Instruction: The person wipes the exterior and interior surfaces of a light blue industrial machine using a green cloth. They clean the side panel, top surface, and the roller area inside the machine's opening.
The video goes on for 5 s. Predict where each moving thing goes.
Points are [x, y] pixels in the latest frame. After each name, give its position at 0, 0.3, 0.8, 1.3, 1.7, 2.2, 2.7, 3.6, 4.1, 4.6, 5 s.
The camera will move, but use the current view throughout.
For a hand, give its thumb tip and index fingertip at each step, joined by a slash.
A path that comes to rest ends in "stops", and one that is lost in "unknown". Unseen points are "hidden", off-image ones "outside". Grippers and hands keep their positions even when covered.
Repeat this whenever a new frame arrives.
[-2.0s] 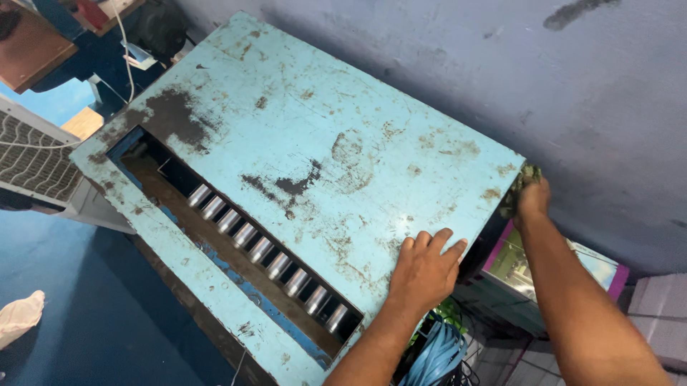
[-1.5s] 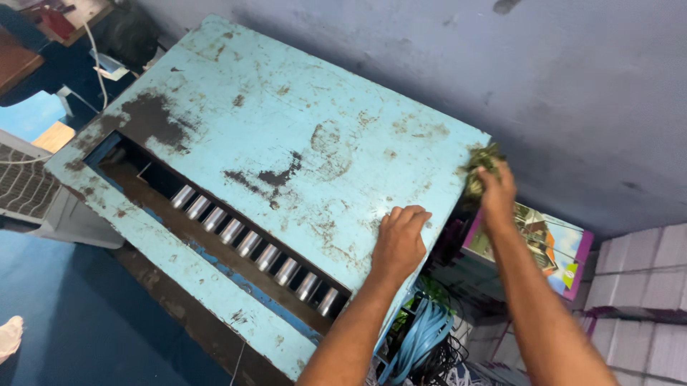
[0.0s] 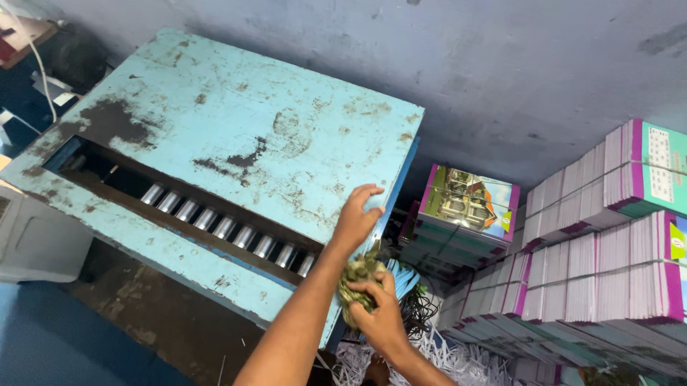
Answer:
crumpled green cloth: [360, 284] [358, 316] [355, 311] [364, 295] [368, 290] [385, 252] [395, 223] [405, 184] [391, 214] [387, 227] [388, 242]
left hand: [380, 213]/[381, 193] [375, 244]/[382, 222] [368, 243]/[377, 222] [369, 241]/[377, 221] [369, 239]/[376, 220] [370, 234]/[377, 218] [366, 233]/[375, 214] [361, 229]/[371, 214] [360, 231]/[372, 218] [365, 239]/[373, 226] [370, 242]/[375, 226]
right hand: [356, 305]/[352, 289] [355, 334]/[354, 321] [339, 313]/[368, 298] [364, 272]/[367, 265] [371, 252]/[371, 247] [383, 230]/[379, 228] [393, 193]/[394, 194] [404, 154]/[402, 154] [391, 195]/[393, 185] [377, 226]/[376, 217] [373, 243]/[371, 237]

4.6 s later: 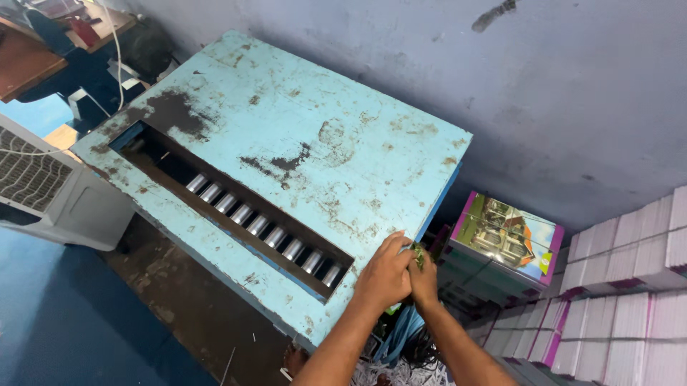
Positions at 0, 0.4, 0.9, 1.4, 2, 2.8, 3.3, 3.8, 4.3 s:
crumpled green cloth: [416, 255] [416, 272] [420, 278] [404, 204] [383, 190] stops
left hand: [401, 268]/[411, 256] [405, 272]/[413, 256] [405, 270]/[408, 256] [363, 261]/[367, 248] [312, 259]/[314, 254] [284, 259]/[296, 261] [279, 248]/[298, 253] [251, 220]/[270, 228] [237, 208]/[254, 218]
right hand: [410, 254]/[410, 245] [405, 272]/[403, 265] [422, 268]/[418, 260] [384, 210]/[418, 182] [338, 226]/[336, 201] [318, 236]/[324, 224] [312, 230]/[314, 221] [271, 231]/[283, 246] [276, 234]/[292, 247]

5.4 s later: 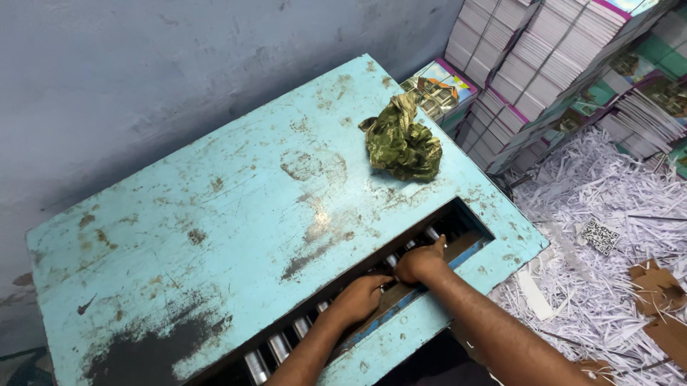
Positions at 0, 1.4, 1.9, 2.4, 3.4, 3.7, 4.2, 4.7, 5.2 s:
left hand: [377, 291]/[391, 279] [364, 303]/[374, 288] [360, 311]/[369, 294] [351, 317]/[358, 302] [341, 324]/[340, 313] [333, 328]/[332, 325] [323, 338]/[318, 328] [308, 346]/[309, 348] [289, 361]/[290, 362]
right hand: [396, 271]/[410, 265] [390, 287]/[392, 280] [378, 293]/[383, 288] [366, 300]/[373, 293] [353, 311]/[360, 306] [339, 324]/[353, 316] [335, 328]/[344, 327] [312, 348]/[320, 346] [293, 359]/[295, 355]

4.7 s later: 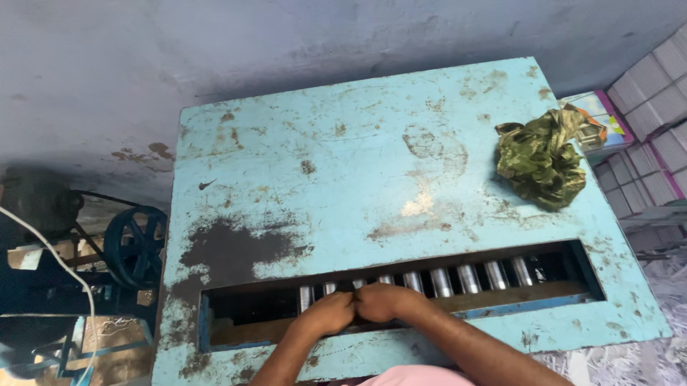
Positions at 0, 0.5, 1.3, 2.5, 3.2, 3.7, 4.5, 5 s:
left hand: [353, 303]/[351, 306] [330, 307]/[329, 310] [267, 311]/[265, 308] [230, 322]/[231, 316] stops
right hand: [357, 306]/[362, 309] [337, 307]/[337, 306] [306, 316]/[306, 305] [259, 341]/[273, 328] [248, 334]/[277, 317] [266, 343]/[280, 319] [307, 334]/[313, 316] [329, 331]/[335, 314]

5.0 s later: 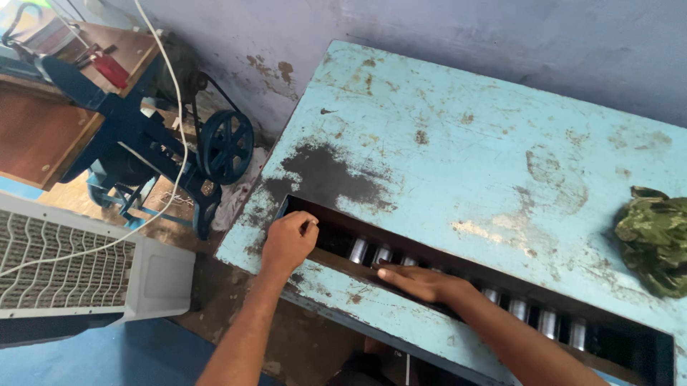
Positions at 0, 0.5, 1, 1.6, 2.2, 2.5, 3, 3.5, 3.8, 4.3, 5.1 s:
left hand: [313, 222]/[314, 218] [315, 224]/[317, 220] [314, 222]/[314, 219] [296, 216]/[300, 214] [277, 208]/[285, 207] [274, 209]/[282, 211] [270, 210]/[279, 212] [273, 209]/[282, 210] [274, 208]/[281, 210] [280, 210]/[285, 211] [295, 214]/[299, 215]
right hand: [383, 274]/[384, 268] [394, 278]/[395, 273] [395, 278]/[395, 273] [350, 251]/[344, 251] [317, 237]/[318, 244] [307, 239]/[307, 244] [300, 233]/[298, 236] [323, 241]/[324, 247] [344, 250]/[334, 240] [351, 245]/[351, 231] [606, 207]/[617, 201]

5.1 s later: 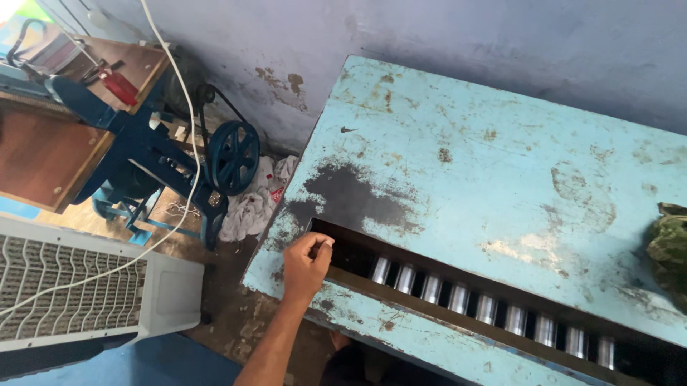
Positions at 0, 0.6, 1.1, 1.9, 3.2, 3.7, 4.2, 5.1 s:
crumpled green cloth: [670, 254] [643, 254] [470, 249] [366, 254] [370, 259] [361, 252] [358, 253] [357, 256]
left hand: [327, 242]/[331, 242] [325, 240]/[328, 239] [323, 241]/[326, 240] [334, 245]/[332, 240] [356, 266]/[354, 266] [347, 265]/[346, 266] [356, 263]/[355, 258] [354, 268]/[353, 265]
right hand: [651, 231]/[660, 223] [631, 240]/[644, 230] [486, 247]/[488, 237] [387, 255]/[391, 242] [382, 286]/[375, 270] [374, 273]/[369, 262] [369, 272]/[361, 263] [365, 272]/[357, 263]

